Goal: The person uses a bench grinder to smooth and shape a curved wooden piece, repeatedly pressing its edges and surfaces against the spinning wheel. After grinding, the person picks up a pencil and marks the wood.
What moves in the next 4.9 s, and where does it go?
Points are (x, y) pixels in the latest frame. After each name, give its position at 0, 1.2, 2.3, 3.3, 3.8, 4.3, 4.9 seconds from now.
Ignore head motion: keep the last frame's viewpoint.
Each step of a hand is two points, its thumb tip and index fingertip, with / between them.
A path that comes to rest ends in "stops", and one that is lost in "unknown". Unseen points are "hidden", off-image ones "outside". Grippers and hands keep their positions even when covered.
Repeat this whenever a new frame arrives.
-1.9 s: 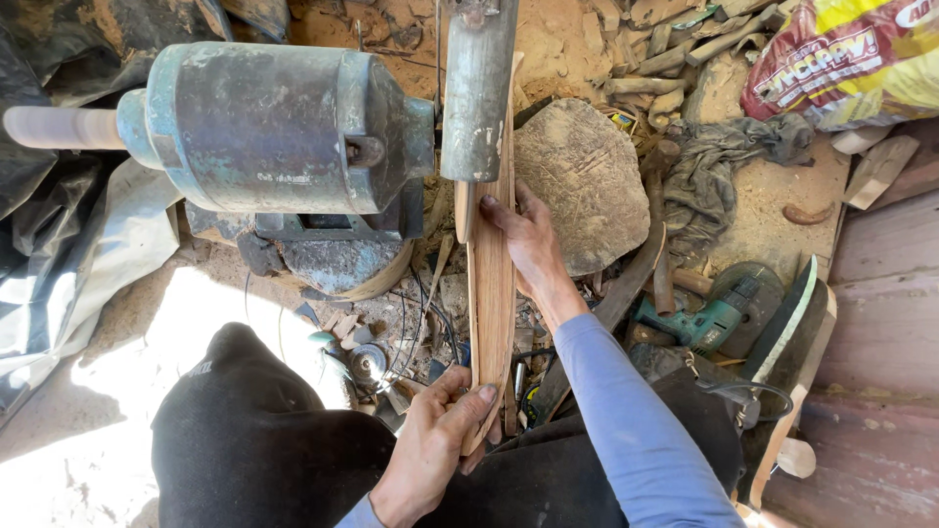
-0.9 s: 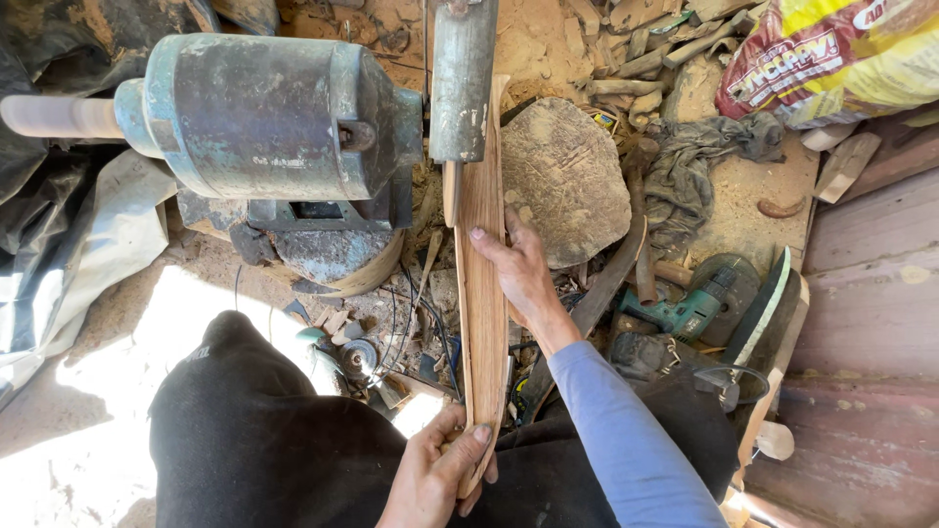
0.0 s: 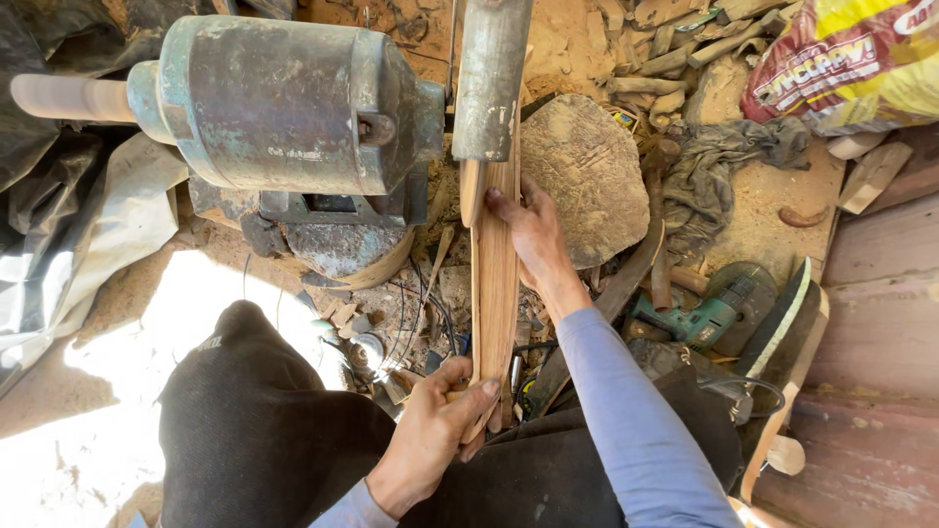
curved wooden piece with hooked tip: (496, 271) (505, 179) (516, 281) (591, 320) (625, 315) (745, 252) (725, 333)
left hand: (492, 382)/(489, 387) (492, 278)/(481, 271) (502, 469)/(498, 458) (551, 316)/(559, 301) (556, 311)/(569, 302) (565, 292)/(573, 279) (568, 246)/(578, 232)
right hand: (491, 196)/(501, 175) (504, 109)/(508, 85) (517, 245)/(541, 216) (636, 326)/(624, 291) (683, 321)/(677, 339) (688, 260)/(691, 248) (666, 303)/(701, 267)

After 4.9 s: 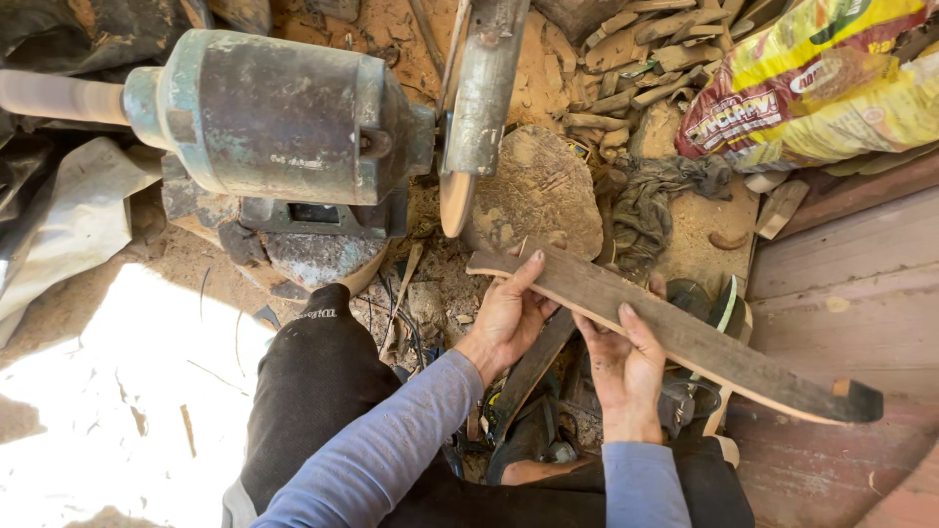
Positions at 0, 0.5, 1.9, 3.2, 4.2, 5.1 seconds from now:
curved wooden piece with hooked tip: (675, 334) (642, 315) (635, 282) (665, 256) (584, 248) (575, 260)
left hand: (539, 258)/(547, 246) (533, 234)/(521, 237) (524, 227)/(508, 232) (519, 245)/(540, 254) (520, 413)/(521, 350) (492, 356)/(487, 327)
right hand: (625, 310)/(652, 279) (603, 290)/(601, 271) (597, 267)/(609, 242) (599, 255)/(599, 235) (619, 256)/(586, 239) (600, 244)/(571, 237)

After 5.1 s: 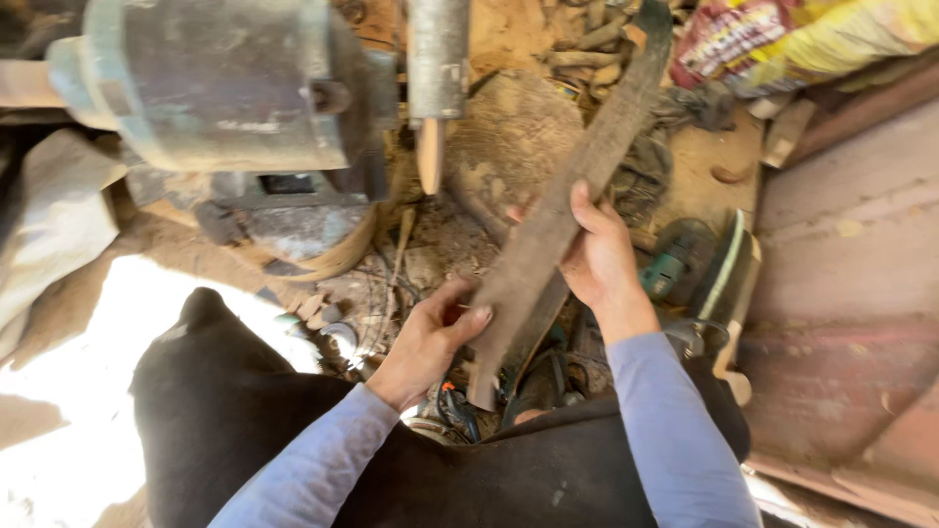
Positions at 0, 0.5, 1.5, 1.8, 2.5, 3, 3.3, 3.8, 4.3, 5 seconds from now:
curved wooden piece with hooked tip: (565, 205) (555, 229) (540, 257) (550, 254) (557, 257) (571, 386) (576, 296) (433, 287) (440, 302) (412, 289)
dark curved wooden plank: (543, 314) (543, 314) (543, 314) (543, 314) (543, 314) (543, 314) (543, 314) (564, 272) (585, 267) (580, 251)
left hand: (485, 315)/(480, 286) (495, 353)/(490, 310) (305, 178)/(275, 218) (311, 178)/(271, 220) (300, 173)/(272, 214) (477, 367)/(497, 297) (461, 360)/(458, 311) (409, 370)/(375, 325) (428, 378)/(393, 340) (404, 362)/(364, 319)
right hand: (590, 185)/(560, 182) (612, 179)/(539, 192) (542, 213)/(529, 204) (577, 194)/(529, 201) (590, 205)/(548, 202) (512, 302)/(497, 328) (561, 298)/(546, 301) (544, 338)/(545, 342) (552, 318)/(551, 307) (590, 238)/(587, 229)

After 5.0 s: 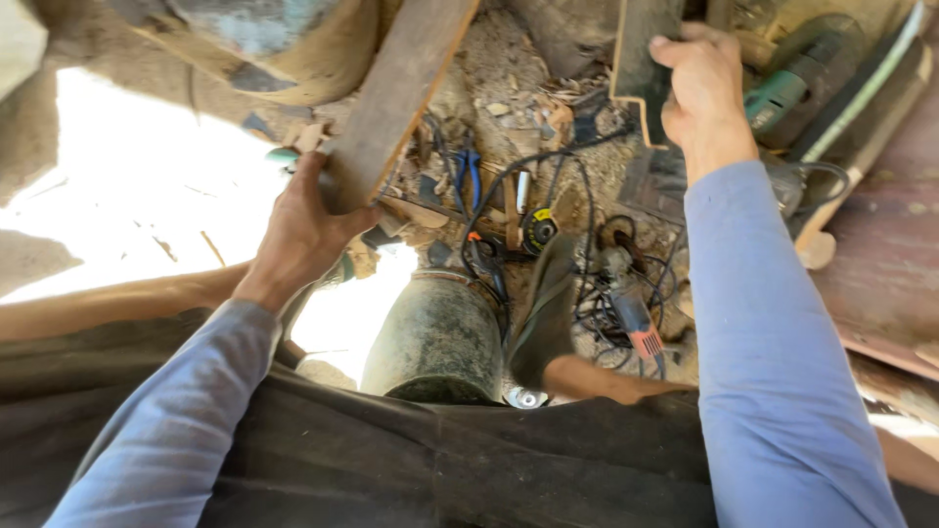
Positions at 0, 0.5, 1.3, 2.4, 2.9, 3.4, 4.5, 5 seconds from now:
curved wooden piece with hooked tip: (389, 114) (412, 127) (522, 137) outside (391, 73) (473, 49) (640, 216) (718, 275)
dark curved wooden plank: (644, 37) (686, 37) outside stops
short yellow pencil: hidden hidden hidden (693, 142) (730, 40) (753, 47) hidden (695, 229)
left hand: (380, 215)/(329, 157) (397, 234)/(345, 180) (455, 228)/(446, 209) (391, 203)/(431, 125) (358, 153)/(392, 90) (459, 143)/(468, 109) (280, 131)/(380, 115) (421, 218)/(491, 175)
right hand: (658, 43)/(657, 28) (692, 30)/(699, 16) (558, 235)/(565, 223) (672, 165)/(667, 158) (693, 34)/outside (735, 41)/outside (819, 158)/(807, 134) (665, 227)/(670, 196)

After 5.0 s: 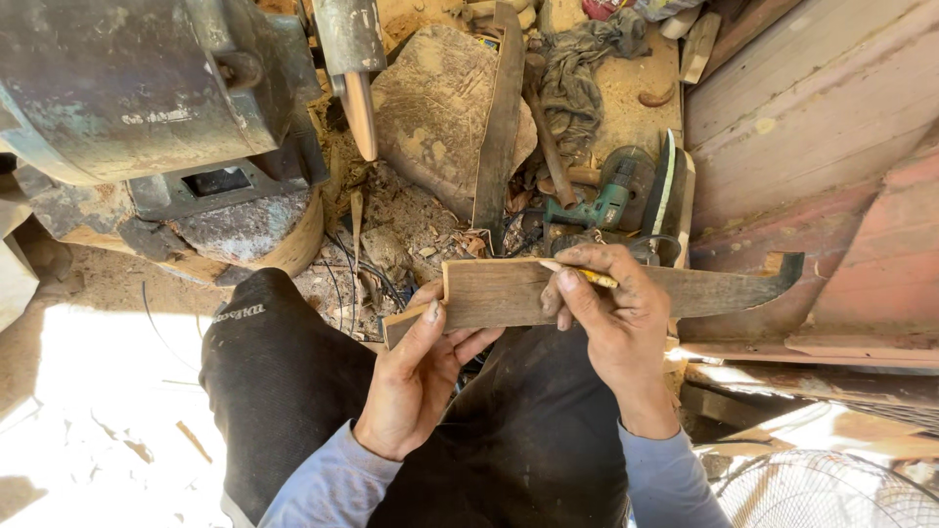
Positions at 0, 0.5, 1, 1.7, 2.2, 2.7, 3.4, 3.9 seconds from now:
curved wooden piece with hooked tip: (602, 292) (596, 277) (584, 276) stops
short yellow pencil: (581, 273) (555, 296) (533, 309) (528, 310) (524, 313) (526, 311) (528, 309) (512, 331)
right hand: (566, 276)/(562, 260) (543, 297)/(545, 282) (521, 308)/(524, 294) (514, 307)/(518, 297) (510, 311)/(514, 301) (515, 308)/(517, 300) (518, 309)/(520, 299) (514, 325)/(509, 314)

